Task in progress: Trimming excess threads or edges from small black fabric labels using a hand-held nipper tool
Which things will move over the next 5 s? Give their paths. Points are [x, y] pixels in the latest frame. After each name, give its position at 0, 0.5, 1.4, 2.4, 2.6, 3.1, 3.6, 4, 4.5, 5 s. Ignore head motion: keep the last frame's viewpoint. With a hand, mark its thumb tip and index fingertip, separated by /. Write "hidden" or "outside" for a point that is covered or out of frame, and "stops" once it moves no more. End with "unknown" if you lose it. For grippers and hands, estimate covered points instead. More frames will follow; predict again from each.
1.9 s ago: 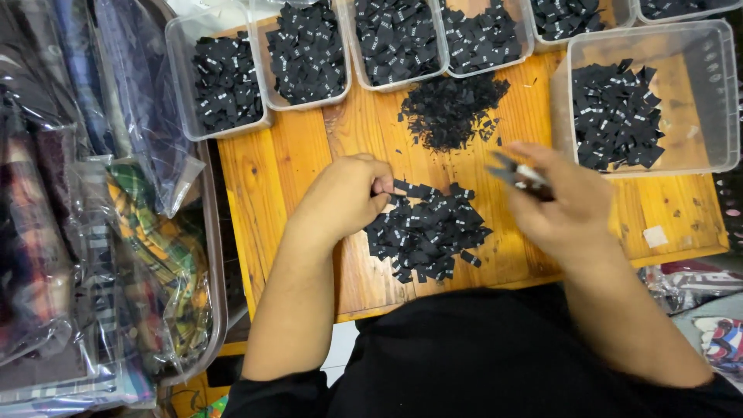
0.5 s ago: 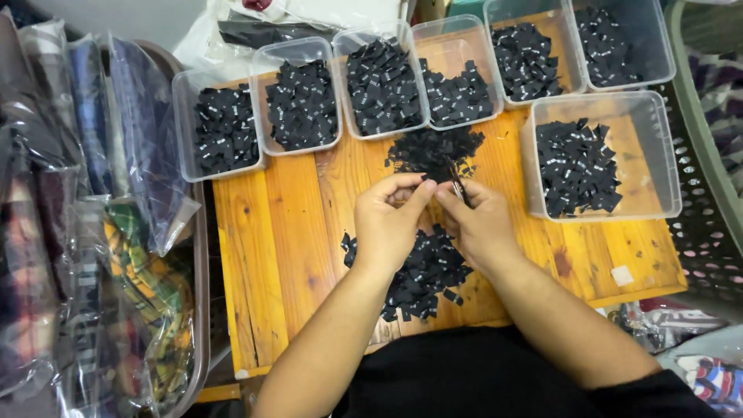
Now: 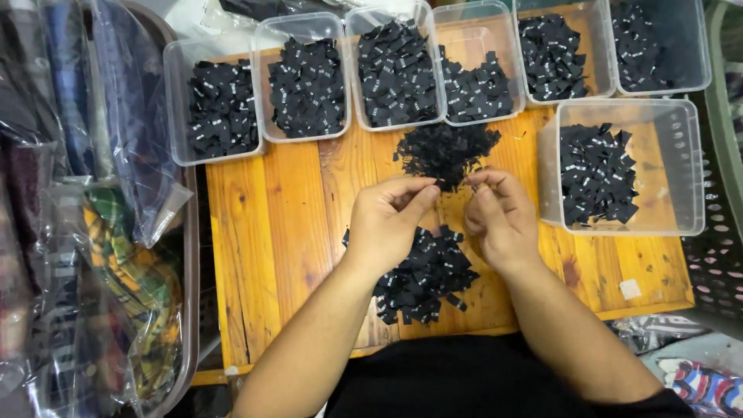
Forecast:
black thread nipper: [476, 189] [457, 194] [456, 203] [458, 206] [458, 205] [468, 195] [478, 193] [477, 200] [479, 199] [481, 192]
small black fabric label: [442, 183] [434, 182] [438, 188] [439, 188] [439, 188] [440, 184] [449, 190] [448, 197] [447, 199] [452, 193]
left hand: [435, 191]/[438, 182] [428, 189]/[434, 179] [432, 190]/[434, 183] [436, 191]/[438, 184] [435, 191]/[437, 183] [429, 186]/[432, 178] [446, 202]/[442, 167] [440, 199]/[433, 164] [440, 206]/[431, 163] [454, 202]/[455, 187]
right hand: [482, 187]/[469, 178] [461, 198]/[457, 186] [457, 204]/[455, 192] [456, 206]/[455, 199] [455, 204]/[454, 197] [472, 198]/[465, 189] [467, 190]/[465, 174] [452, 196]/[454, 188] [455, 202]/[458, 188] [458, 196]/[461, 190]

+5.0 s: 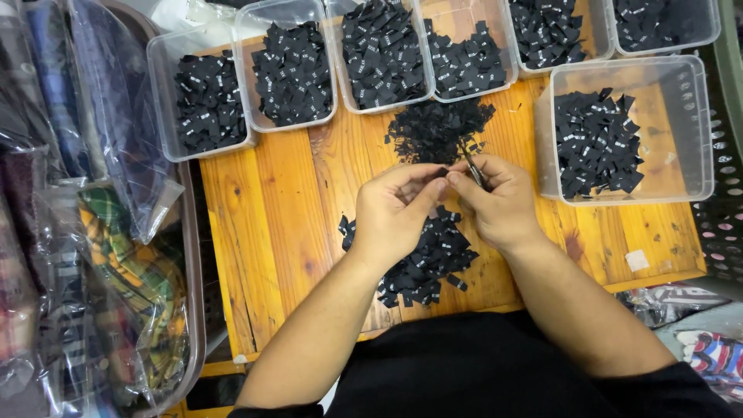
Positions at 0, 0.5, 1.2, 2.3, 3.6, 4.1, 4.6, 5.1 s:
black thread nipper: [474, 170] [449, 179] [450, 184] [451, 184] [473, 165] [599, 163] [504, 189] [441, 186]
small black fabric label: [443, 172] [428, 166] [429, 166] [431, 168] [440, 167] hidden hidden hidden
small black fabric label: hidden hidden hidden hidden hidden hidden [389, 207] [410, 191]
left hand: [444, 180]/[445, 164] [415, 164]/[417, 154] [415, 168]/[425, 164] [423, 171]/[430, 168] [435, 180]/[444, 160] [359, 202]/[374, 202] [377, 211]/[387, 205] [398, 195]/[406, 186]
right hand: [450, 174]/[453, 168] [452, 177]/[442, 166] [447, 188]/[447, 172] [445, 184]/[446, 178] [441, 167]/[444, 158] [582, 136]/[587, 138] [479, 183]/[479, 171] [422, 194]/[421, 192]

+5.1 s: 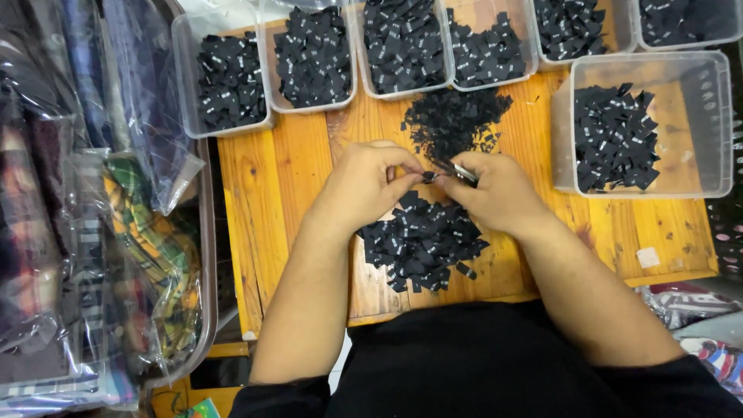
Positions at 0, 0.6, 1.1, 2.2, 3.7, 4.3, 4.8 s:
black thread nipper: [459, 172] [438, 197] [444, 189] [428, 170] [447, 164] [470, 147] [479, 146]
small black fabric label: [427, 176] [416, 180] [399, 169] hidden hidden hidden hidden
left hand: [416, 178]/[425, 169] [380, 199]/[381, 179] [390, 168]/[388, 165] [369, 165]/[384, 160] [406, 149]/[408, 139] [420, 149]/[400, 164] [391, 200]/[400, 192]
right hand: [439, 179]/[438, 178] [446, 198]/[430, 178] [449, 194]/[434, 172] [427, 179]/[432, 161] [437, 167]/[441, 153] [450, 153]/[466, 129] [460, 149]/[471, 130]

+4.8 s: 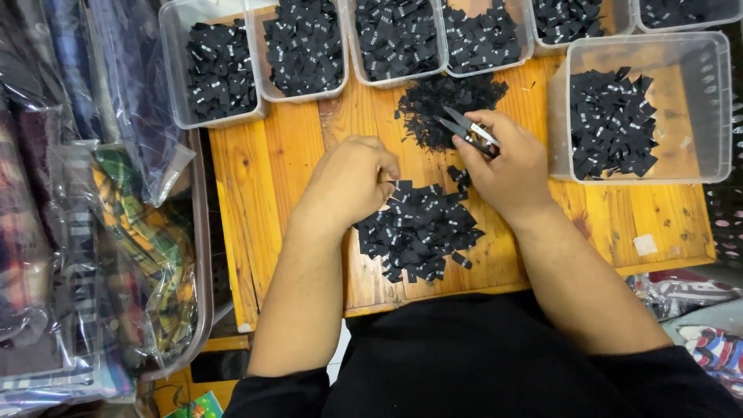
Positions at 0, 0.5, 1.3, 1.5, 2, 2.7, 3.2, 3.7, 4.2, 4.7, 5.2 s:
black thread nipper: [472, 132] [477, 144] [463, 170] [461, 159] [460, 170] [471, 162] [484, 145] [483, 138] [489, 138] [490, 139] [473, 138]
small black fabric label: hidden hidden hidden hidden hidden [398, 140] [423, 142] [454, 151] [453, 156] [452, 149] [433, 146]
left hand: [384, 189]/[393, 181] [395, 173]/[399, 169] [397, 191]/[416, 182] [398, 198]/[418, 195] [390, 149]/[399, 145] [392, 147]/[399, 139] [415, 142]/[416, 130] [446, 152]/[454, 145] [447, 148]/[456, 151] [442, 152]/[448, 133] [425, 142]/[433, 132]
right hand: [454, 136]/[464, 116] [456, 139]/[460, 134] [465, 178]/[460, 167] [451, 170]/[456, 150] [457, 174]/[463, 166] [467, 164]/[474, 161] [469, 144]/[468, 137] [459, 151]/[459, 154] [458, 154]/[461, 150] [457, 152]/[459, 146] [484, 137]/[467, 128]

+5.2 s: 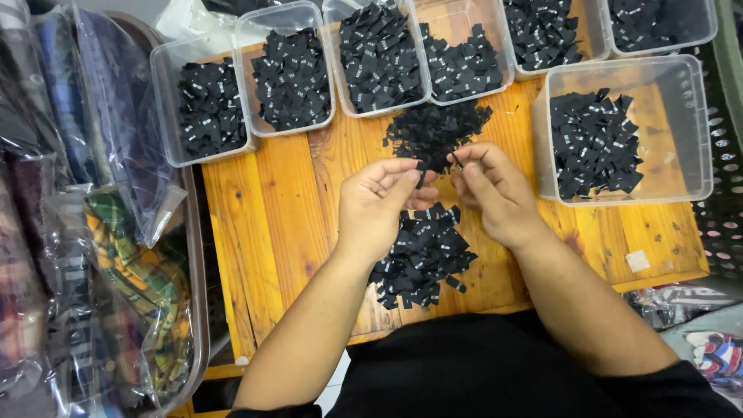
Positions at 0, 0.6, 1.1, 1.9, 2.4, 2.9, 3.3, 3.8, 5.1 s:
black thread nipper: [461, 166] [455, 177] [451, 187] [455, 189] [454, 188] [454, 186] [455, 181] [468, 168] [470, 173]
left hand: [414, 173]/[420, 162] [423, 177]/[421, 164] [424, 179]/[424, 171] [428, 182]/[428, 174] [427, 182]/[426, 175] [424, 181]/[424, 175] [423, 177]/[423, 173] [414, 178]/[417, 151] [410, 184]/[415, 155]
right hand: [472, 165]/[454, 156] [456, 178]/[449, 165] [443, 185]/[441, 173] [445, 189]/[447, 172] [442, 188]/[446, 175] [443, 187]/[448, 179] [437, 178]/[442, 176] [458, 166]/[457, 159] [453, 175]/[462, 159]

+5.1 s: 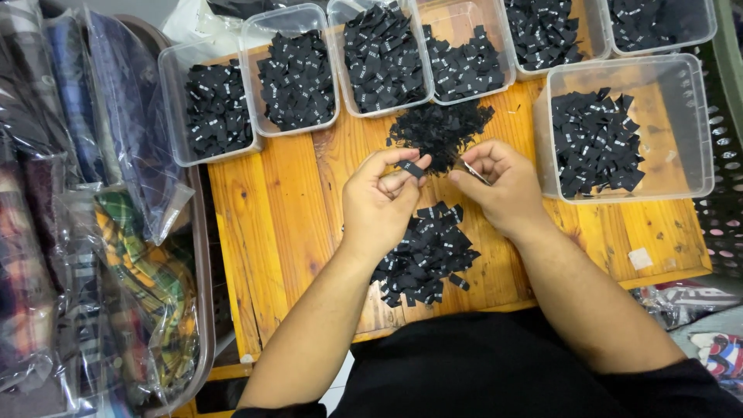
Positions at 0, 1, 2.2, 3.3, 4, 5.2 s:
black thread nipper: [472, 172] [470, 172] [623, 24] [512, 157] [472, 209] [460, 155]
small black fabric label: [412, 168] [435, 169] hidden hidden hidden hidden
left hand: [413, 182]/[418, 153] [424, 177]/[425, 148] [414, 173]/[415, 162] [423, 208]/[438, 196] [422, 204]/[437, 191] [415, 170]/[418, 161]
right hand: [456, 173]/[464, 158] [449, 175]/[449, 168] [605, 41]/[608, 47] [484, 160]/[480, 134] [460, 219]/[454, 208] [435, 170]/[433, 163]

